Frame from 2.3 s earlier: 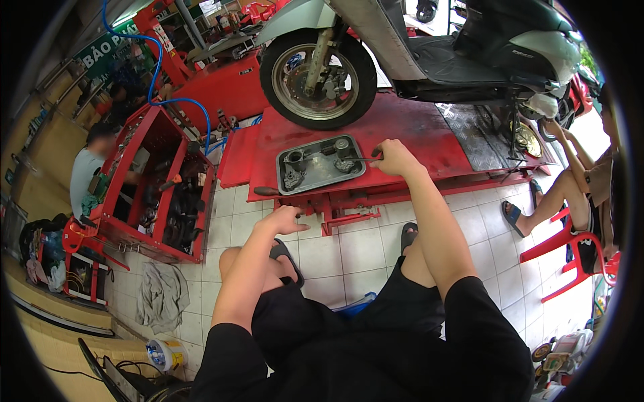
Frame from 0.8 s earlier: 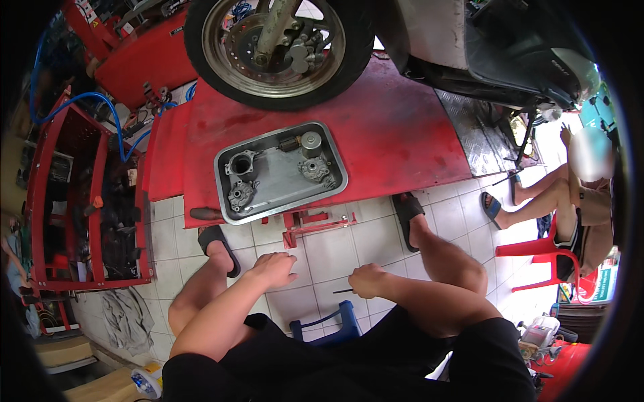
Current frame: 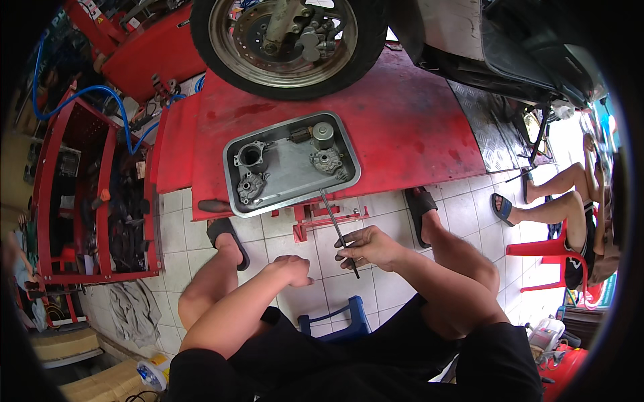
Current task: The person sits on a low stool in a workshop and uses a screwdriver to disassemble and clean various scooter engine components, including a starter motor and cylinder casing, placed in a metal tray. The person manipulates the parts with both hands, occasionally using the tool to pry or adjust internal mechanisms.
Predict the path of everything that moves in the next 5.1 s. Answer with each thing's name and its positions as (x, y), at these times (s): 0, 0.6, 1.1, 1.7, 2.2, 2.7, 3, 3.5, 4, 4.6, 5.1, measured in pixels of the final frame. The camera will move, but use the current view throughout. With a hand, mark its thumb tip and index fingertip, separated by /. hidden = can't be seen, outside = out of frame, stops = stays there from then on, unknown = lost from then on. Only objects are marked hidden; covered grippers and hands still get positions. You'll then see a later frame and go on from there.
long dark screwdriver shaft: (340, 234) (334, 240) (331, 248) stops
right hand: (342, 252)/(336, 248) (334, 256)/(328, 255) (329, 267)/(322, 263) (329, 263)/(325, 259) (332, 253)/(328, 248) (332, 254)/(328, 250) (332, 249)/(329, 249) (331, 256)/(327, 252) (333, 255)/(327, 251) (331, 262)/(326, 258) (331, 265)/(326, 260)

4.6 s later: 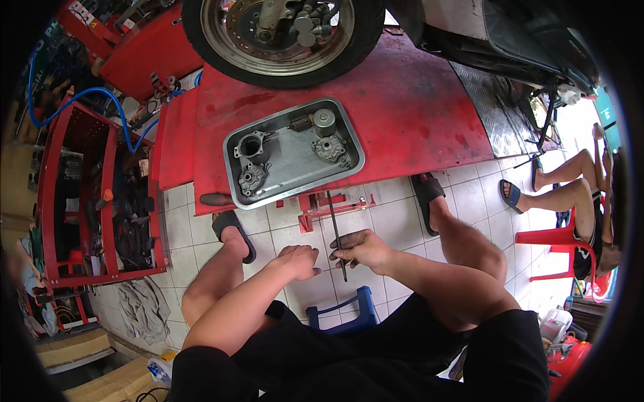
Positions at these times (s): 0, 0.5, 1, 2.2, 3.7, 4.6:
left hand: (319, 272)/(312, 257) (318, 273)/(314, 255) (319, 273)/(313, 256) (319, 274)/(313, 258) (284, 177)/(309, 180) (300, 185)/(323, 194)

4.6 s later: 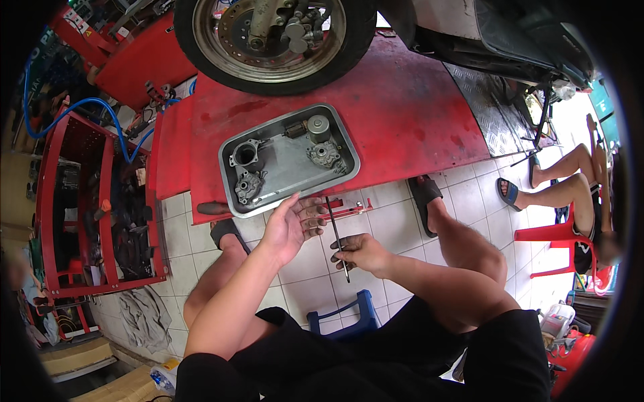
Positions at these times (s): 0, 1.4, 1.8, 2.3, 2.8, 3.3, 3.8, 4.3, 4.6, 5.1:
long dark screwdriver shaft: (337, 239) (335, 241) (334, 241) (336, 226) (341, 229) (341, 230) (343, 227) (344, 232) (341, 236) (343, 228)
left hand: (295, 193)/(319, 201) (307, 203)/(323, 210) (312, 206)/(326, 214) (317, 214)/(333, 223) (318, 221)/(324, 220) (323, 221)/(329, 222) stops
right hand: (338, 254)/(332, 251) (336, 259)/(331, 254) (334, 258)/(329, 255) (336, 246)/(330, 238) (337, 248)/(332, 242) (336, 246)/(329, 239) (337, 242)/(330, 235) (337, 254)/(326, 240) (335, 255)/(325, 241) (337, 244)/(332, 236)

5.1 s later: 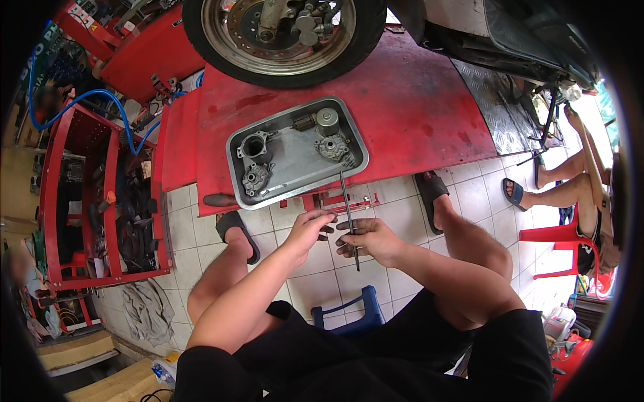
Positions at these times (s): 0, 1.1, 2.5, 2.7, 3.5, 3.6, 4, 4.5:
right hand: (345, 238)/(339, 229) (345, 233)/(339, 233) (347, 248)/(339, 244) stops

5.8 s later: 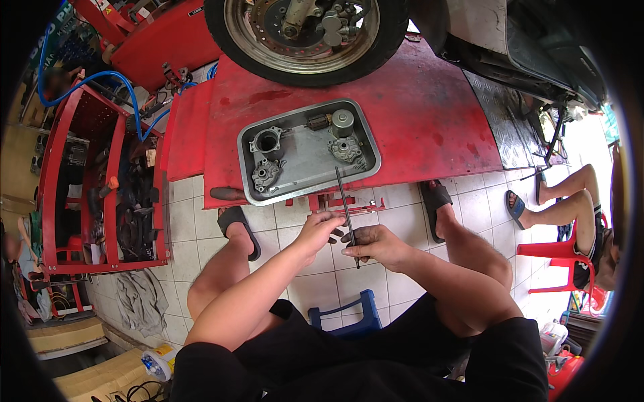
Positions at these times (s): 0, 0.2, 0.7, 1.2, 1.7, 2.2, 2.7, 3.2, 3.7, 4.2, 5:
long dark screwdriver shaft: (347, 217) (347, 217) (347, 216) (346, 213) (343, 211) (336, 208) (349, 206) (351, 190) (361, 179) (321, 163) (289, 130)
cylindrical starter motor housing: (267, 143) (267, 143) (267, 143) (267, 143) (267, 143) (262, 142) (263, 142) (261, 133) (209, 155) (204, 160) (199, 157)
left hand: (343, 218)/(346, 219) (343, 219)/(346, 219) (343, 218)/(346, 218) (342, 217)/(341, 215) (268, 166)/(249, 142) (274, 155)/(247, 136) (274, 148)/(250, 134) (252, 124)/(227, 114) (181, 136)/(200, 133) (173, 145)/(194, 137) (190, 129)/(197, 131)
right hand: (345, 253)/(344, 245) (345, 253)/(344, 245) (345, 252)/(345, 245) (345, 247)/(346, 240) (341, 243)/(340, 236) (341, 247)/(339, 237) (351, 245)/(347, 234) (350, 229)/(346, 218) (359, 208)/(353, 194) (314, 189)/(324, 180) (294, 142)/(305, 133)

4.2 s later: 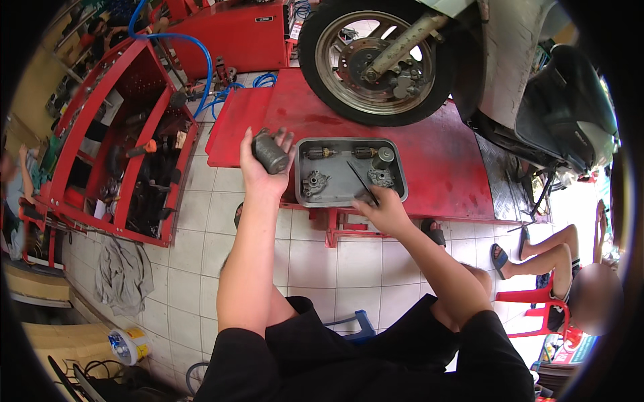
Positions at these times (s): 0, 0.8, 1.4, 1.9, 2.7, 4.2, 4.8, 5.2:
long dark screwdriver shaft: (363, 184) (332, 152) (448, 156) (411, 192) (380, 208) (366, 222) (347, 180) (311, 165)
cylindrical starter motor housing: (270, 153) (268, 148) (346, 165) (371, 201) (373, 213) (369, 218) (257, 151) (267, 155)
starter motor armature with long shaft: (318, 153) (321, 153) (399, 158) (390, 200) (377, 216) (369, 219) (246, 140) (252, 139)
left hand: (248, 130)/(266, 130) (278, 121)/(278, 126) (357, 172)/(352, 156) (378, 214)/(381, 195) (382, 228)/(385, 211) (379, 229)/(381, 213) (271, 135)/(262, 133) (275, 133)/(268, 134)
right hand: (354, 202)/(361, 198) (334, 163)/(344, 158) (432, 158)/(428, 179) (410, 197)/(414, 208) (391, 216)/(396, 216) (376, 229)/(382, 222) (344, 204)/(351, 188) (311, 196)/(325, 175)

